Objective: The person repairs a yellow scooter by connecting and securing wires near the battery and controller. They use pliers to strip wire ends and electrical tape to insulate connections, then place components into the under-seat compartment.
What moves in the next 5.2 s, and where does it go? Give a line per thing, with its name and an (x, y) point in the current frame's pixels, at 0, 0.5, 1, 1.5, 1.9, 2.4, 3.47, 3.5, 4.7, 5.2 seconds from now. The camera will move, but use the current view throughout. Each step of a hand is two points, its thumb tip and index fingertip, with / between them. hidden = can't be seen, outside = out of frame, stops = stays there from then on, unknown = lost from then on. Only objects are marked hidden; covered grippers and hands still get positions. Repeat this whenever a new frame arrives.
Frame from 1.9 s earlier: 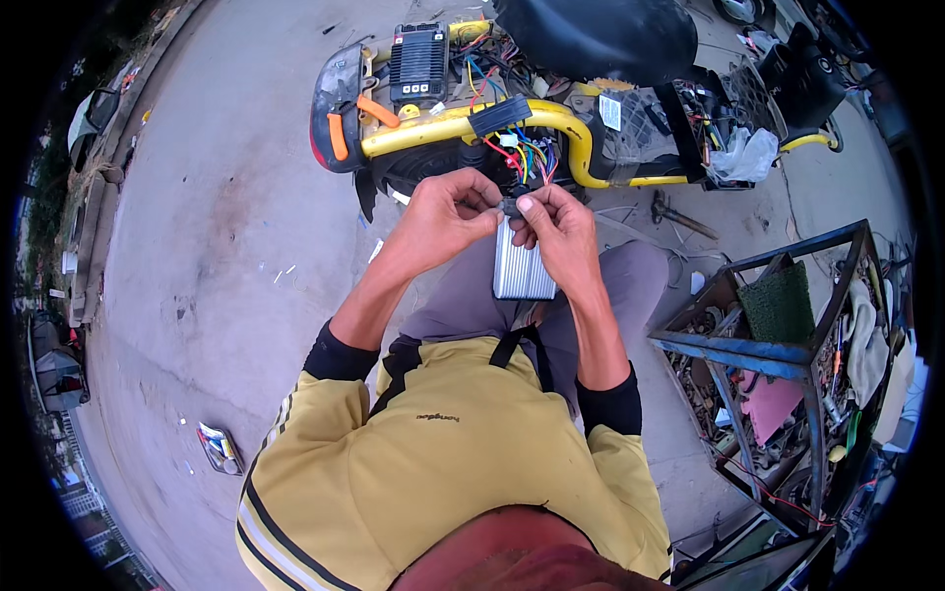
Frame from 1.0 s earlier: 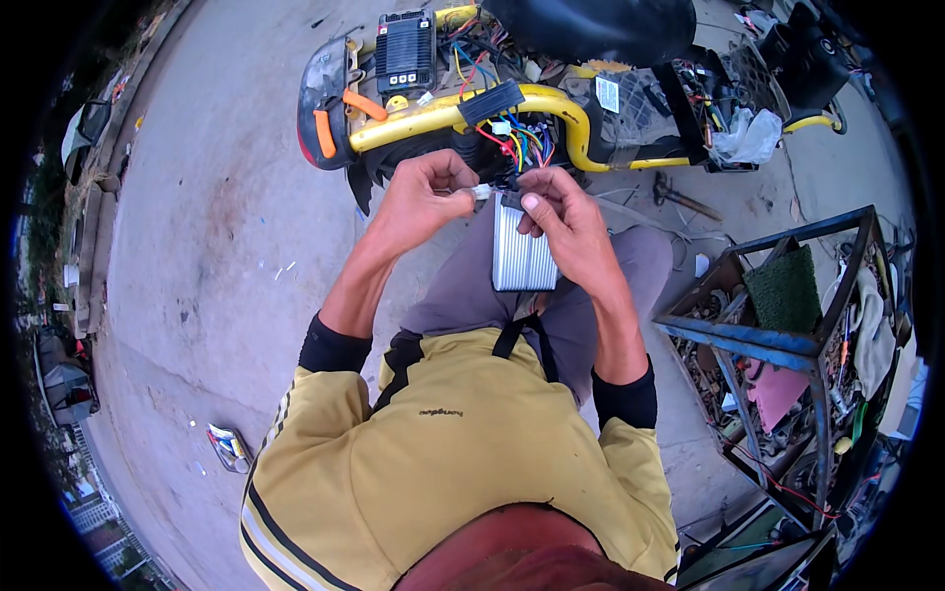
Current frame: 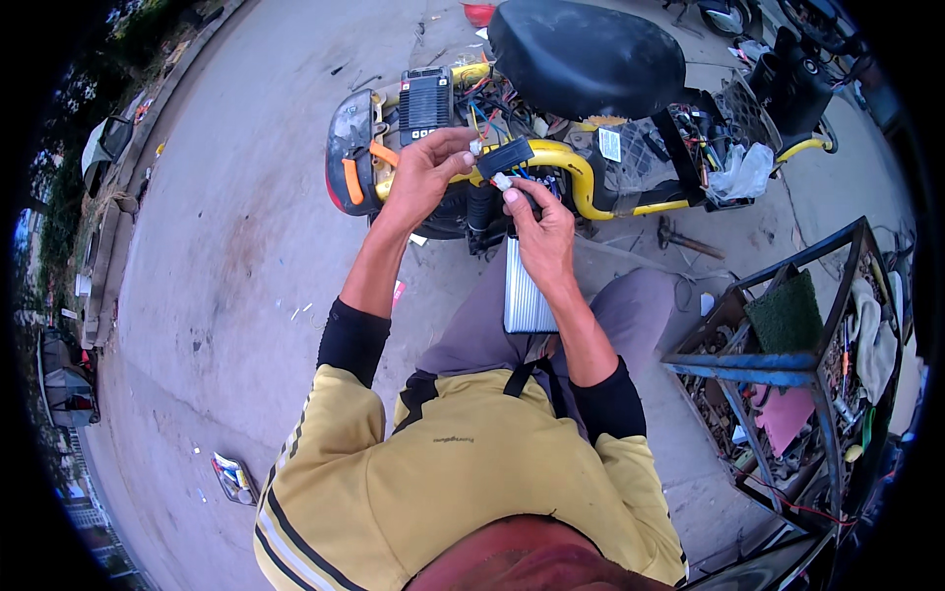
silver ribbed motor controller: (530, 290) (530, 290) (530, 290) (543, 283) (533, 282) (512, 269) (508, 295) stops
crumpled translucent plastic bag: (741, 171) (741, 171) (741, 171) (741, 171) (741, 171) (748, 175) (711, 145) (712, 145) (702, 138) (698, 132)
dark wire adapter with white plug: (503, 183) (487, 162) (502, 176) (682, 194) (706, 130) hidden hidden hidden hidden hidden
left hand: (470, 153)/(476, 135) (461, 143)/(474, 134) (460, 160)/(455, 138) (538, 333)/(551, 282) (528, 344)/(541, 279) (494, 328)/(519, 274) (644, 274)/(678, 240) (666, 264)/(698, 231) (722, 206)/(733, 186) (722, 201)/(725, 173)
right hand: (506, 193)/(506, 185) (493, 172)/(496, 161) (505, 187)/(512, 176) (671, 207)/(676, 199) (703, 142)/(718, 136) (741, 189)/(762, 199) (686, 170)/(704, 159) (685, 169)/(704, 159) (675, 184)/(697, 161) (688, 196)/(704, 173)

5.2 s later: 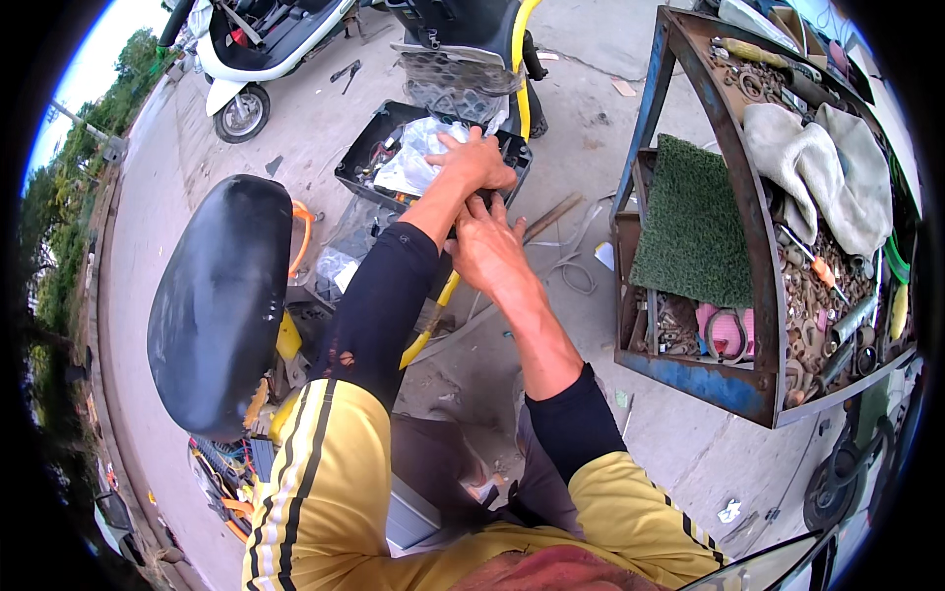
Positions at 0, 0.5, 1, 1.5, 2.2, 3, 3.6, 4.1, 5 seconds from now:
crumpled translucent plastic bag: (416, 155) (437, 152) (389, 161) (388, 158) (363, 160) stops
left hand: (508, 184)/(488, 149) (437, 134)/(418, 125) (381, 153)/(368, 125) (384, 154)/(375, 153) (453, 167)/(453, 153) (443, 197)/(427, 171) (447, 188)/(451, 149) (432, 182)/(437, 151) (426, 175)/(430, 153)
right hand: (460, 246)/(452, 199) (435, 231)/(441, 190) (446, 253)/(454, 221) (441, 256)/(454, 220) (448, 253)/(450, 215) (416, 270)/(416, 213) (430, 271)/(424, 220) (425, 275)/(425, 246) (427, 273)/(427, 248)

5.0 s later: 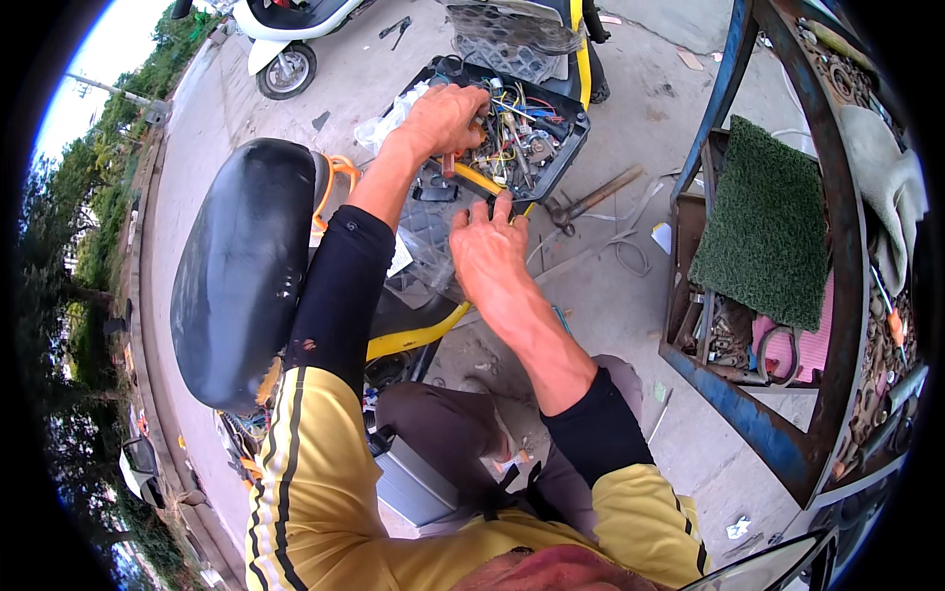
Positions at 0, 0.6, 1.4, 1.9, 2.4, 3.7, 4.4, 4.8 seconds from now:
left hand: (472, 136)/(477, 112) (471, 142)/(495, 125) (478, 125)/(504, 107) (474, 126)/(488, 125) (506, 138)/(507, 115) (494, 150)/(498, 110) (484, 117)/(476, 112) (480, 122)/(496, 101)

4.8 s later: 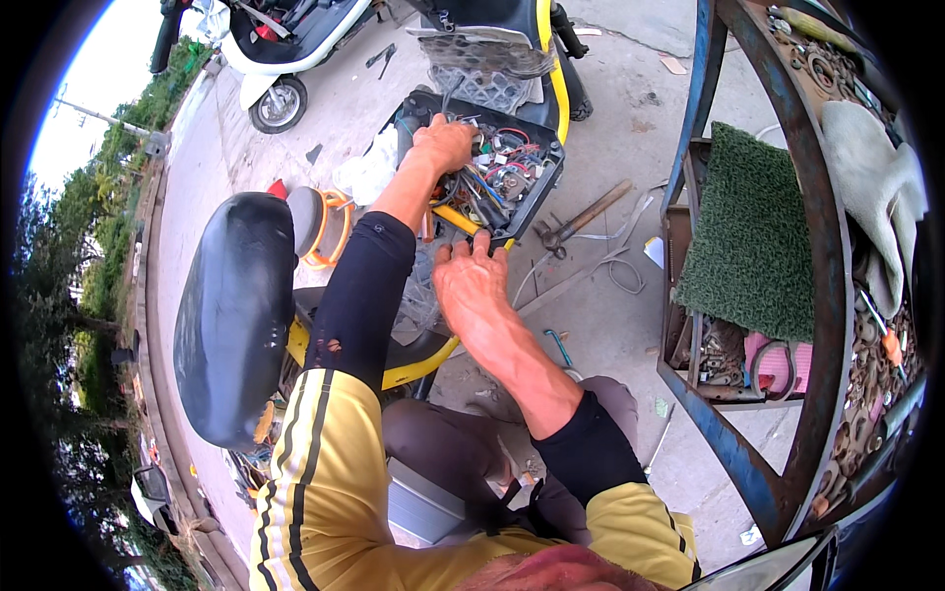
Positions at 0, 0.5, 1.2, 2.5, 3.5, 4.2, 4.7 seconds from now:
left hand: (461, 154)/(476, 130) (466, 157)/(461, 146) (463, 159)/(474, 145) (449, 144)/(456, 145) (455, 155)/(463, 147) (466, 146)/(465, 142) (465, 139)/(467, 124)

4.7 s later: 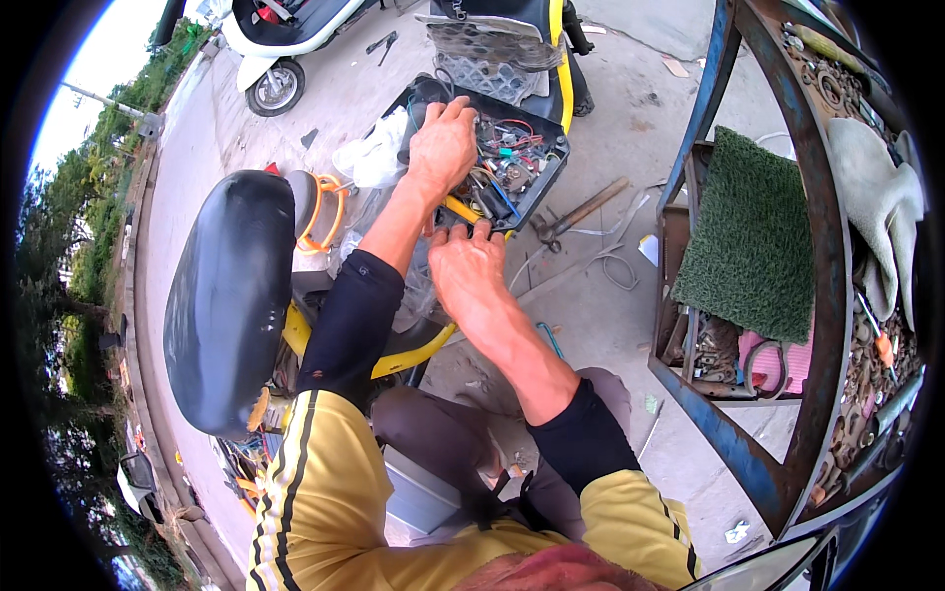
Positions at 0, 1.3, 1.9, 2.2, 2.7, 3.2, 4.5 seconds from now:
left hand: (469, 128)/(472, 113) (530, 176)/(546, 156) (508, 147)/(523, 136) (523, 162)/(549, 139) (488, 139)/(503, 127) (464, 205)/(471, 185) (450, 536)/(379, 502)
right hand: (452, 269)/(451, 239) (454, 268)/(453, 241) (453, 265)/(454, 240) (454, 268)/(455, 242) (456, 266)/(453, 238) (447, 260)/(447, 231) (550, 176)/(547, 171)

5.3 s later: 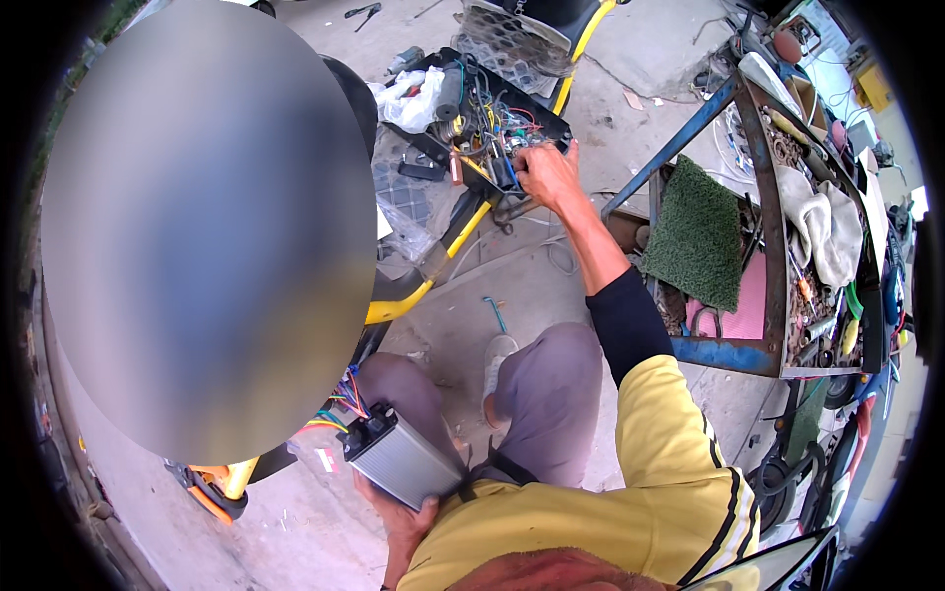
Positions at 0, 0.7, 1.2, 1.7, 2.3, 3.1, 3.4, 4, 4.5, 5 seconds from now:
silver ribbed motor controller: (403, 462) (402, 448) (400, 432) (421, 427) (397, 466) stops
white controller wire plug: hidden (292, 415) (292, 415) (292, 415) (292, 415) (307, 377) (320, 416) (321, 422) (322, 423) (329, 424)
gray connector with short wires: hidden (562, 153) (556, 192) (474, 305) (370, 441) (282, 444) (290, 460) (309, 430) (316, 432) (325, 435)
left hand: (436, 498)/(353, 467) (437, 484)/(352, 453) (445, 476)/(368, 444) (468, 469)/(386, 444) (396, 497)/(337, 477) (294, 457)/(272, 436) (301, 471)/(275, 455) (309, 434)/(295, 423) (315, 441)/(305, 428) (323, 443)/(319, 435)
right hand: (524, 178)/(520, 169) (554, 158)/(563, 129) (577, 204)/(571, 177) (493, 303)/(478, 271) (375, 456)/(361, 420) (319, 389)/(303, 367) (332, 421)/(313, 405) (335, 432)/(323, 415) (336, 428)/(324, 412) (339, 432)/(333, 416)

